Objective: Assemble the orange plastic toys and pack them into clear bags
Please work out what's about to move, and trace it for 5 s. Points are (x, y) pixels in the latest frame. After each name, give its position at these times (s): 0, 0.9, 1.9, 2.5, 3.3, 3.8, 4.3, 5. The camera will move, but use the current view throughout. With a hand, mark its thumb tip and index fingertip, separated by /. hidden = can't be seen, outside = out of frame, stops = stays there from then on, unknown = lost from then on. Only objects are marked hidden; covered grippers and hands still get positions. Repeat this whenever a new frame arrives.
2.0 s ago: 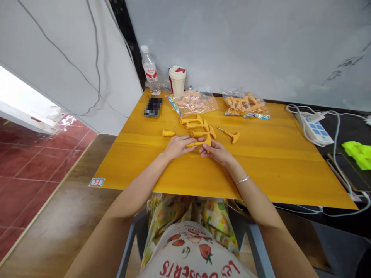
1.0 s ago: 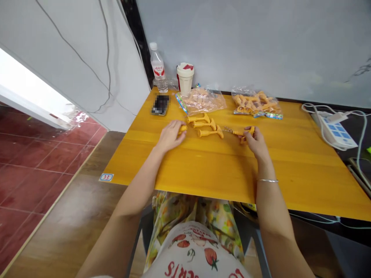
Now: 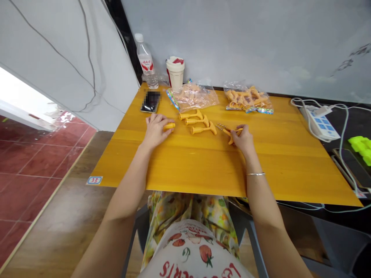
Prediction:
orange T-handle corkscrew: (210, 128) (210, 128) (210, 128) (210, 128) (208, 136) (213, 134) (217, 137) (226, 134)
orange plastic sleeve: (197, 130) (197, 130) (197, 130) (197, 130) (197, 135) (195, 136) (190, 135) (186, 127)
left hand: (173, 128)/(174, 123) (172, 135)/(174, 131) (172, 136)/(175, 130) (178, 131)/(179, 124) (194, 139)/(198, 135) (198, 139)/(198, 135) (191, 129)/(192, 132) (193, 127)/(190, 128)
right hand: (232, 131)/(236, 128) (228, 133)/(232, 129) (226, 135)/(230, 131) (225, 133)/(228, 129) (215, 133)/(215, 130) (212, 137)/(211, 133) (215, 139)/(218, 140) (230, 123)/(222, 128)

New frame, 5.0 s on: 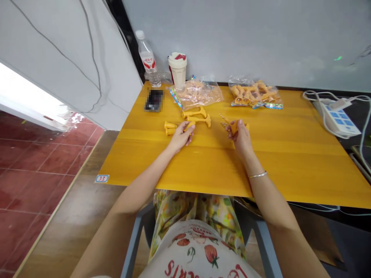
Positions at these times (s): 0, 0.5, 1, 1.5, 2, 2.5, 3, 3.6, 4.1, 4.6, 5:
orange T-handle corkscrew: (231, 132) (224, 133) (214, 140) (223, 138) (224, 138) (224, 138) (225, 137) (223, 137) (227, 136) (235, 136) (237, 135)
orange plastic sleeve: (190, 126) (192, 129) (195, 133) (184, 132) (181, 135) (180, 135) (179, 135) (178, 134) (179, 135) (177, 135) (174, 136)
orange plastic sleeve: (192, 118) (192, 118) (192, 118) (192, 118) (192, 118) (192, 118) (192, 118) (192, 118) (192, 118) (192, 118) (197, 129)
left hand: (196, 126)/(194, 126) (197, 128)/(193, 128) (200, 135)/(197, 132) (186, 134)/(186, 130) (182, 138)/(182, 134) (180, 139)/(181, 134) (179, 138)/(180, 134) (179, 139)/(182, 131) (181, 138)/(183, 130) (186, 134)/(188, 127) (196, 125)/(198, 120)
right hand: (235, 121)/(227, 126) (221, 131)/(221, 133) (208, 144)/(210, 143) (217, 141)/(221, 137) (218, 141)/(221, 138) (218, 141)/(221, 138) (220, 141)/(223, 137) (219, 141)/(220, 137) (227, 145)/(225, 141) (238, 137)/(237, 135) (237, 135)/(234, 133)

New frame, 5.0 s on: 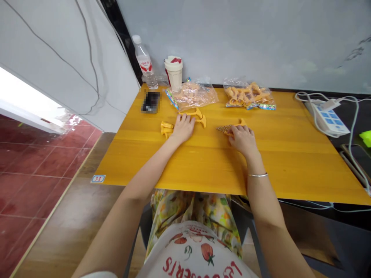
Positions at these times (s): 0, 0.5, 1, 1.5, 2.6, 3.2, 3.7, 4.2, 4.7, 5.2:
orange T-handle corkscrew: (231, 134) (239, 132) stops
orange T-handle corkscrew: (202, 120) (207, 140) (208, 141) (214, 139) (226, 140) (225, 144) stops
orange T-handle corkscrew: (197, 113) (197, 113) (197, 113) (197, 113) (197, 113) (197, 113) (197, 113) (197, 113) (204, 116) (206, 152)
orange plastic sleeve: (192, 129) (199, 144) (194, 143) (189, 141) hidden hidden hidden hidden hidden (175, 140)
orange plastic sleeve: (183, 115) (183, 115) (183, 115) (183, 115) (183, 115) (183, 115) (183, 115) (183, 115) (187, 131) (192, 151)
left hand: (192, 125)/(194, 121) (198, 146)/(197, 141) (199, 145)/(197, 142) (198, 142)/(197, 141) (185, 141)/(184, 136) (187, 141)/(186, 135) (188, 141)/(187, 136) (191, 133)/(190, 130) (192, 118)/(193, 116) (196, 150)/(192, 149)
right hand: (232, 135)/(229, 133) (205, 141)/(204, 139) (211, 133)/(207, 132) (211, 144)/(210, 143) (225, 136)/(227, 130) (226, 133)/(227, 129) (221, 136)/(221, 131) (197, 150)/(194, 148) (203, 143)/(202, 144) (203, 148)/(199, 147)

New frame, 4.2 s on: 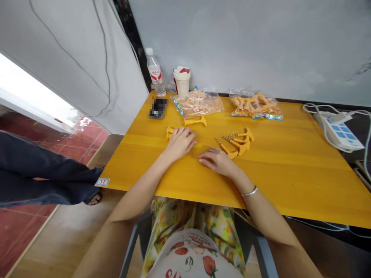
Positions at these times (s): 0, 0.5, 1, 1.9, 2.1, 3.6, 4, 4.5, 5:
orange T-handle corkscrew: (230, 152) (230, 152) (230, 152) (230, 152) (230, 152) (224, 151) (224, 154) (221, 154) (221, 154)
orange T-handle corkscrew: (201, 120) (210, 124) (211, 162) (215, 157) (219, 159) hidden hidden hidden hidden
orange plastic sleeve: (188, 122) (192, 139) (197, 159) (201, 157) (202, 159) hidden hidden (186, 152) (186, 153)
left hand: (195, 141)/(195, 137) (197, 126)/(199, 124) (201, 159)/(197, 157) (211, 160)/(208, 159) (210, 161)/(208, 158) (187, 159)/(195, 151) (189, 162)/(198, 154) (198, 170)/(206, 166) (215, 162)/(215, 158)
right hand: (202, 158)/(198, 156) (208, 151)/(207, 153) (207, 158)/(204, 156) unknown

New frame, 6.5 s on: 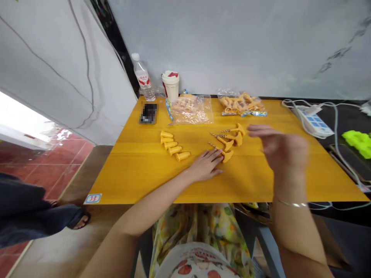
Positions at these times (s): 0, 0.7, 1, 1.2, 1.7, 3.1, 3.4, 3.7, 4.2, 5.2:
orange T-handle corkscrew: (225, 155) (227, 155) (227, 154) (228, 154) (226, 152) (222, 152) (219, 150) (221, 149) (222, 146) (220, 153)
orange plastic sleeve: (183, 156) (183, 156) (183, 156) (183, 156) (183, 156) (197, 157) (202, 150) (198, 149) (199, 149) (199, 155)
left hand: (222, 171)/(224, 157) (223, 171)/(224, 156) (225, 169)/(224, 153) (231, 165)/(228, 149) (228, 168)/(229, 152) (201, 161)/(200, 155) (207, 152)/(206, 149) (202, 152)/(201, 148) (202, 152)/(201, 148) (209, 157)/(209, 154)
right hand: (265, 135)/(245, 139) (230, 133)/(228, 130) (232, 132)/(231, 128) (240, 129)/(238, 124) (240, 133)/(240, 128) (223, 147)/(219, 147) (217, 158)/(215, 151) (223, 153)/(215, 147) (222, 149)/(213, 146) (224, 143)/(215, 138)

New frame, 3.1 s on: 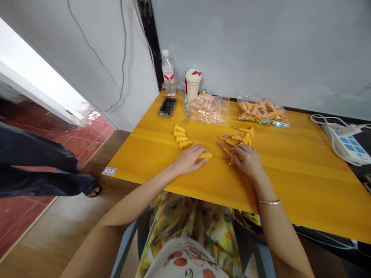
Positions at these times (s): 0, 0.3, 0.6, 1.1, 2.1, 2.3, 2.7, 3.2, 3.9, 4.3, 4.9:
orange T-handle corkscrew: (231, 157) (229, 154) (231, 153) (232, 151) (229, 157) (229, 157) (224, 160) (226, 155) (223, 157) (216, 170) (216, 170)
orange plastic sleeve: (185, 144) (185, 144) (185, 144) (185, 144) (185, 144) (185, 144) (185, 144) (185, 144) (185, 144) (185, 144) (199, 142)
orange plastic sleeve: (205, 156) (211, 150) (208, 148) (208, 149) (208, 155) (207, 152) (206, 156) (205, 153) (206, 155) (202, 169) (198, 167)
left hand: (208, 160)/(208, 155) (216, 153)/(215, 150) (211, 152)/(211, 148) (211, 153)/(211, 148) (218, 158)/(218, 155) (217, 156)/(217, 154) (215, 159)/(215, 156) (215, 156)/(214, 153) (214, 159)/(213, 157) (209, 173)/(208, 166) (198, 144)/(199, 140)
right hand: (233, 152)/(229, 152) (225, 162)/(224, 155) (232, 158)/(225, 151) (232, 154)/(223, 148) (235, 147)/(226, 141) (232, 153)/(224, 146) (224, 154)/(216, 154) (228, 153)/(222, 147) (235, 146)/(230, 154) (229, 152)/(230, 143) (239, 140)/(232, 143)

